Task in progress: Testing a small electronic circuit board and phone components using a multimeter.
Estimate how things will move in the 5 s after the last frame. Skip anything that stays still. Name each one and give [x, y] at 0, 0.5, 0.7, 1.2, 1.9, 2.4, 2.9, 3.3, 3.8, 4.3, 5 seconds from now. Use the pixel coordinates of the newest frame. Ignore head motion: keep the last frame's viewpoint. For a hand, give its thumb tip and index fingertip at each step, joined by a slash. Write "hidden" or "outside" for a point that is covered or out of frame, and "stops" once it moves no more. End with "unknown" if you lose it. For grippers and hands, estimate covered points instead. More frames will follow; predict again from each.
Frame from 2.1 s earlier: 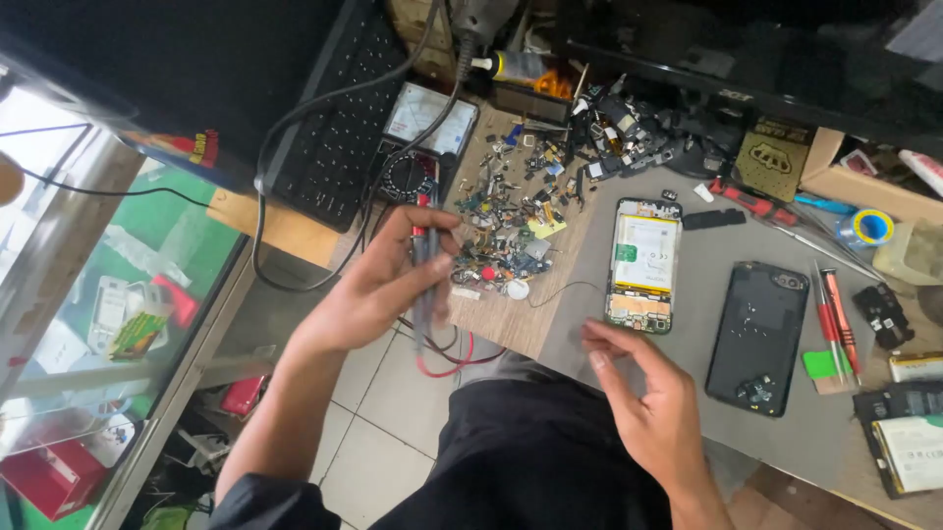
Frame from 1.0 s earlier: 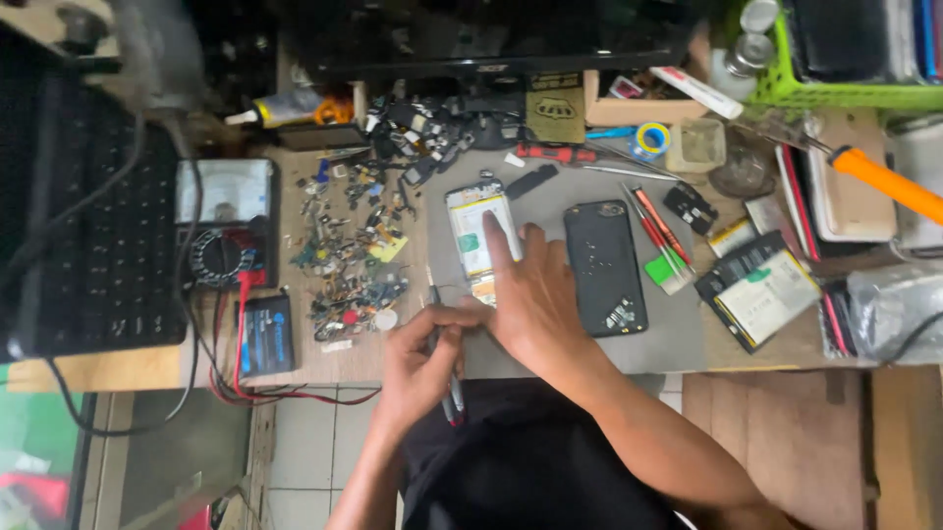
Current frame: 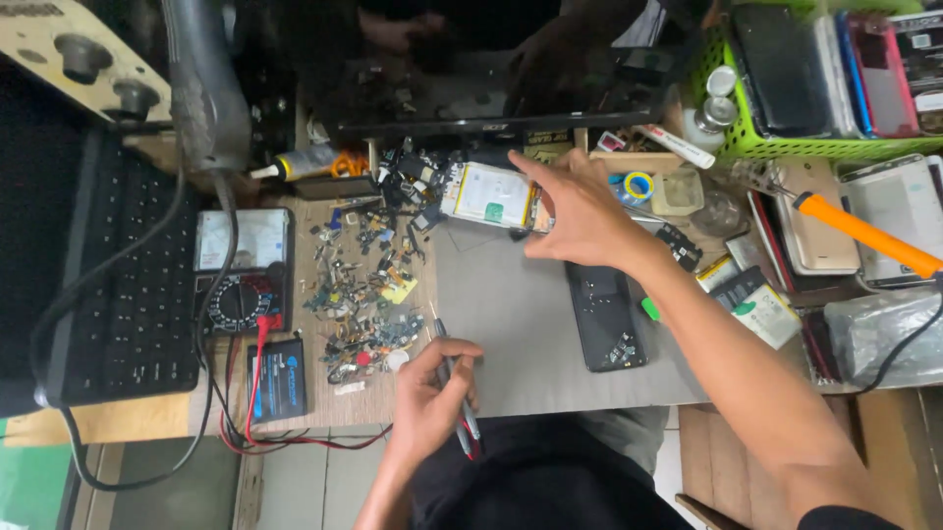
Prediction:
opened phone with exposed battery: [497, 197] [506, 181] [506, 180] [517, 177] stops
small circuit board: [622, 350] [622, 350] [622, 350] [622, 350] [592, 351] [523, 343] [523, 343] [523, 343] [523, 343] [510, 348] [539, 212]
grey multimeter probe with red lead: [454, 397] [458, 393] [457, 389] [463, 382] [467, 372] [464, 395] [526, 477] [468, 443] [438, 420] [427, 404] [449, 258]
grey multimeter probe with black lead: [461, 395] [464, 389] [465, 386] [468, 381] [474, 370] [470, 392] [552, 456] [622, 439] [567, 394] [585, 394] [641, 278]
left hand: [469, 358]/[480, 357] [470, 352]/[483, 352] [473, 351]/[484, 352] [478, 349]/[487, 350] [478, 348]/[493, 336] [479, 365]/[489, 359] [554, 461]/[576, 464] [445, 464]/[465, 411] [474, 394]/[410, 393] [475, 352]/[467, 343] [535, 221]/[528, 222]
right hand: [531, 246]/[510, 155] [543, 219]/[517, 142] [543, 218]/[522, 148] [554, 218]/[540, 140] [606, 355]/[608, 353] [562, 380]/[548, 338] [558, 419]/[546, 406] [614, 382]/[634, 371] [529, 352]/[538, 350] [516, 357]/[543, 341] [556, 237]/[597, 223]

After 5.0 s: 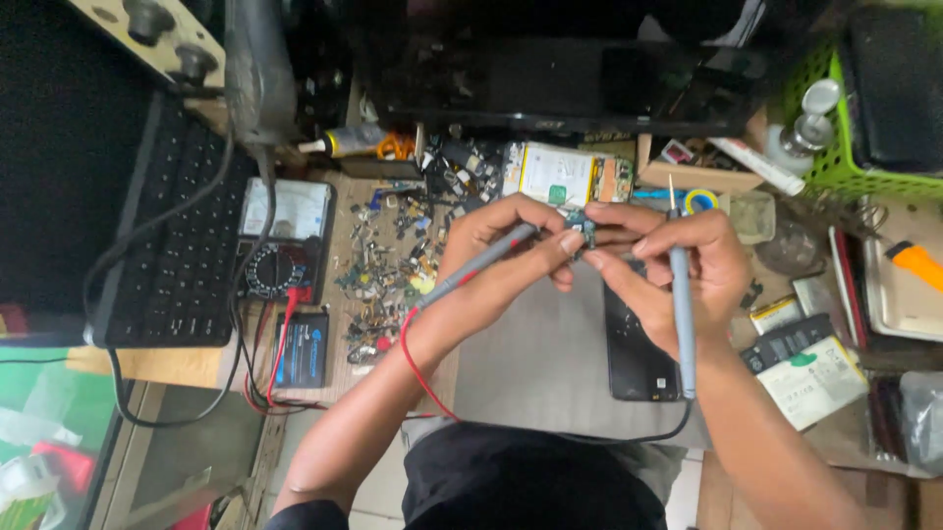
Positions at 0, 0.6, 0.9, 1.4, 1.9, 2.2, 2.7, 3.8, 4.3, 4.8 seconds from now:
small circuit board: [579, 228] [572, 242] [573, 240] [579, 233] [588, 234] [588, 240] [678, 171] [636, 97] [637, 100] [630, 115]
grey multimeter probe with red lead: [476, 265] [484, 261] [484, 265] [490, 270] [487, 277] [484, 281] [490, 170] [454, 87] [464, 89] [460, 95]
grey multimeter probe with black lead: [682, 317] [664, 319] [662, 319] [666, 316] [661, 321] [657, 327] [840, 248] [805, 155] [803, 150] [797, 159]
left hand: [573, 239]/[565, 238] [559, 240]/[563, 226] [562, 250]/[566, 226] [570, 257]/[570, 218] [576, 265]/[574, 228] [569, 258]/[572, 235] [640, 203]/[660, 160] [611, 93]/[608, 85] [610, 99]/[606, 93] [602, 121]/[601, 105]
right hand: [594, 257]/[642, 249] [593, 262]/[626, 259] [590, 268]/[627, 260] [591, 262]/[633, 250] [594, 265]/[651, 254] [597, 270]/[651, 264] [672, 211]/[775, 169] [645, 147]/[721, 99] [646, 138]/[718, 99] [639, 149]/[704, 109]

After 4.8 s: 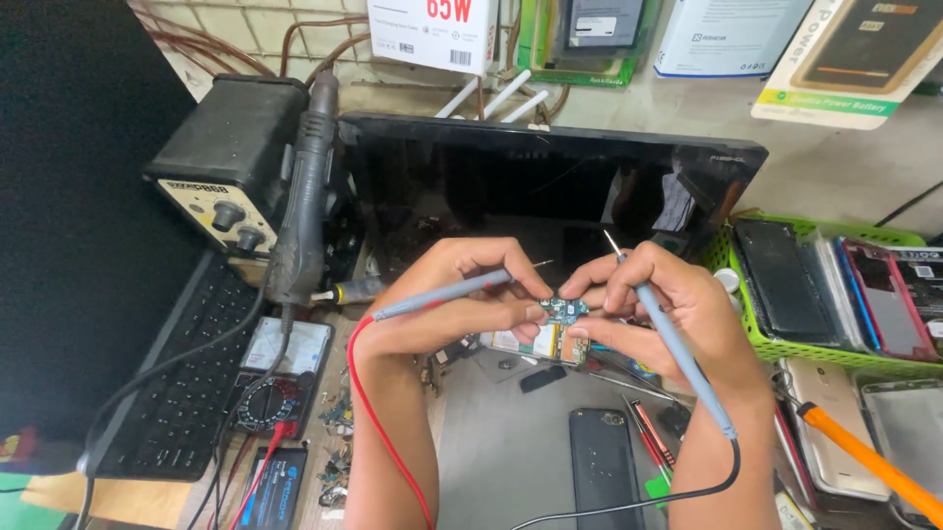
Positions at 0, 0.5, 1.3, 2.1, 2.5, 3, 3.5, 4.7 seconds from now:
small circuit board: [564, 311] [562, 315] [562, 317] [561, 319] [560, 322] [557, 324] [559, 302] [576, 291]
grey multimeter probe with red lead: [443, 294] [440, 299] [439, 302] [440, 305] [438, 306] [436, 309] [441, 301] [478, 300]
left hand: [542, 318]/[541, 307] [540, 319]/[539, 310] [535, 326]/[537, 315] [535, 325]/[541, 319] [531, 324]/[538, 318] [529, 327]/[536, 320] [539, 301]/[539, 310] [570, 306]/[585, 276]
right hand: [575, 332]/[616, 310] [577, 338]/[614, 313] [578, 340]/[616, 315] [578, 341]/[615, 319] [581, 343]/[612, 322] [572, 345]/[607, 322] [583, 311]/[614, 304] [586, 330]/[643, 297]

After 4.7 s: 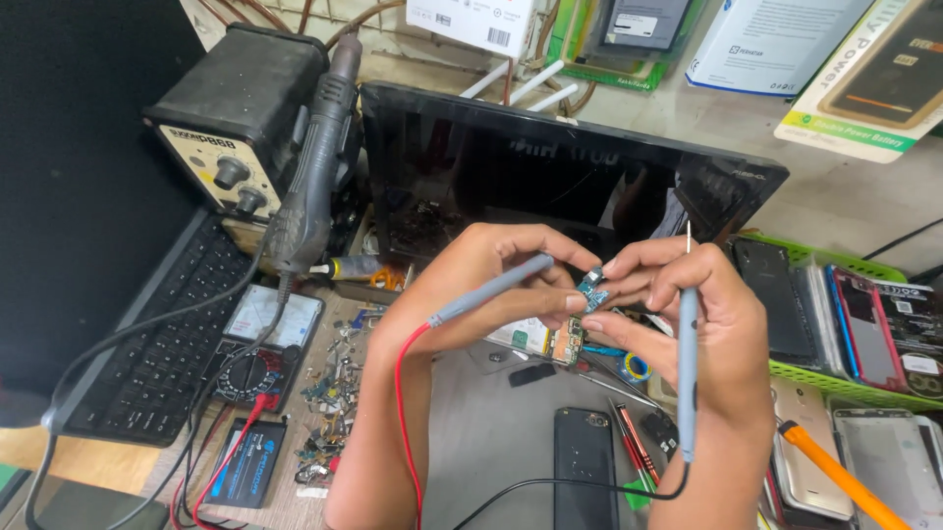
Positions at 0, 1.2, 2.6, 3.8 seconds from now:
small circuit board: [591, 290] [579, 301] stops
grey multimeter probe with red lead: [492, 289] [477, 297] [480, 304] [479, 310]
left hand: [588, 304]/[602, 275] [560, 303]/[576, 296] [553, 324]/[576, 299] [566, 327]/[578, 301]

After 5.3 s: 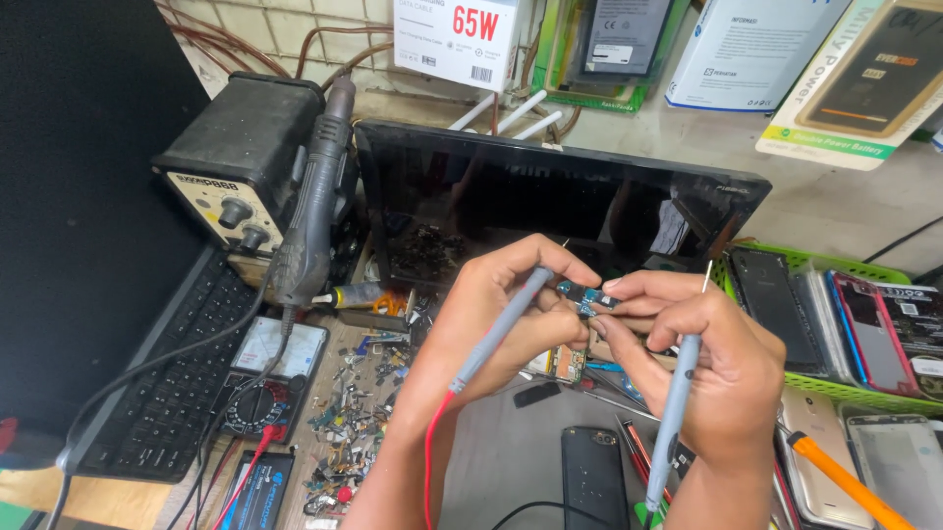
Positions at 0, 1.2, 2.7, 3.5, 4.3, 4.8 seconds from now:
grey multimeter probe with red lead: [501, 327] [499, 328] [486, 317] stops
grey multimeter probe with black lead: [673, 412] [684, 409] [697, 383] stops
left hand: [585, 322]/[591, 293] [574, 325]/[586, 294] [554, 309]/[585, 284] [551, 307]/[583, 287] [555, 313]/[589, 291] [566, 301]/[591, 288]
right hand: [603, 324]/[660, 348] [599, 326]/[662, 337] [598, 322]/[658, 319] [596, 323]/[639, 313] [600, 329]/[648, 321] [600, 326]/[648, 319]

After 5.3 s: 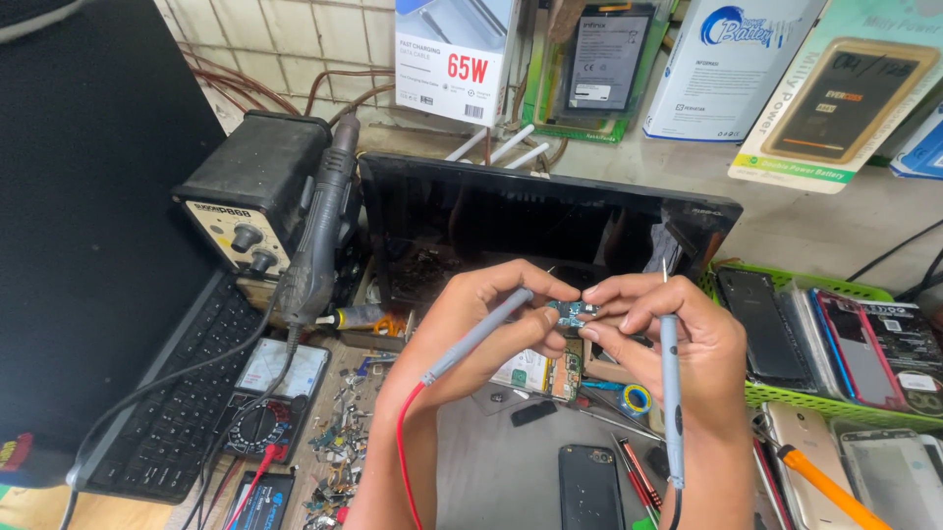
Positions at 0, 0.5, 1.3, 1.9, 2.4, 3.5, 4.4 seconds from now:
grey multimeter probe with black lead: [672, 393] [672, 394] [695, 394] [691, 393] [702, 378] [699, 380] [710, 373]
left hand: [551, 315]/[574, 304] [554, 311]/[573, 301] [569, 319]/[578, 319] [566, 315]/[572, 317] [588, 337]/[580, 323] [572, 329]/[580, 313] [580, 316]/[577, 332]
right hand: [584, 337]/[630, 333] [583, 337]/[625, 329] [604, 317]/[651, 330] [601, 315]/[645, 329] [601, 309]/[647, 323] [602, 309]/[645, 322] [601, 309]/[637, 326]

